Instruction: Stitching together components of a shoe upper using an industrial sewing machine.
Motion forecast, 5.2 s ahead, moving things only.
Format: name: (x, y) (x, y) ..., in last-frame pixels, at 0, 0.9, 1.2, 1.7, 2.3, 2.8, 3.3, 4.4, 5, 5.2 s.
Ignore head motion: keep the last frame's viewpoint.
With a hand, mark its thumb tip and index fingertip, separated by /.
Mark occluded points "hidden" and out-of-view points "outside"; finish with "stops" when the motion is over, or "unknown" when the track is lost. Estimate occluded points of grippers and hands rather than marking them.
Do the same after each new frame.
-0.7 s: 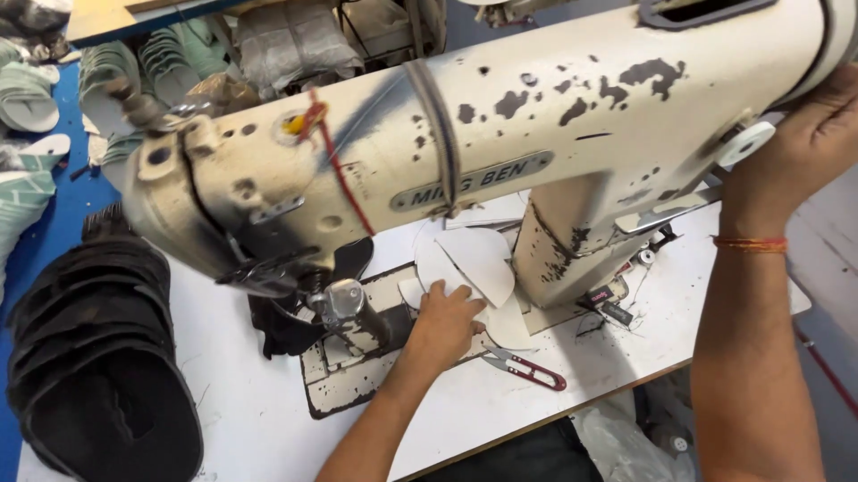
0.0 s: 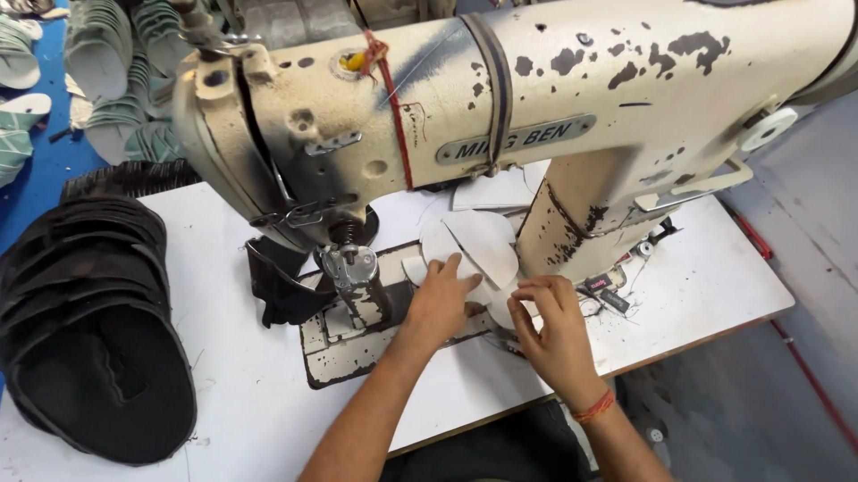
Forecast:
smartphone in dark red case: hidden hidden outside outside outside outside outside (712, 448) (692, 444) (689, 443)
left hand: (478, 307)/(483, 273) (455, 285)/(463, 263) (453, 285)/(468, 254) (455, 293)/(460, 264) (455, 297)/(462, 267) (452, 297)/(459, 268) (451, 299)/(457, 268) (465, 293)/(467, 264) stops
right hand: (511, 304)/(520, 295) (481, 332)/(477, 301) (483, 328)/(480, 307) outside outside outside outside (649, 458)/(650, 472) (633, 460)/(636, 472) (632, 455)/(634, 469)

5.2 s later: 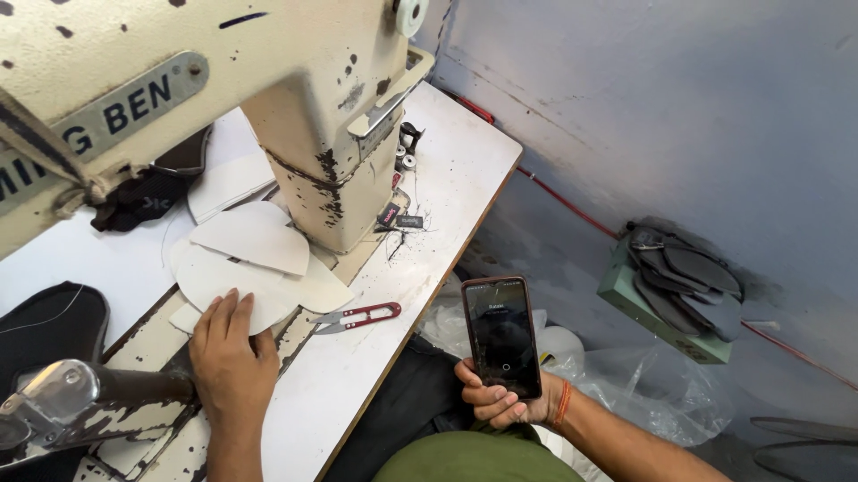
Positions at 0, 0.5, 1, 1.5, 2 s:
smartphone in dark red case: (501, 339) (487, 338) (480, 347) (445, 366) (420, 364)
left hand: (262, 333)/(246, 299) (273, 333)/(262, 303) (282, 330)/(266, 308) (398, 336)/(411, 318) (379, 331)/(395, 315)
right hand: (478, 370)/(484, 380) (476, 366)/(476, 385) (470, 371)/(477, 396) (453, 376)/(453, 411) (454, 381)/(439, 361)

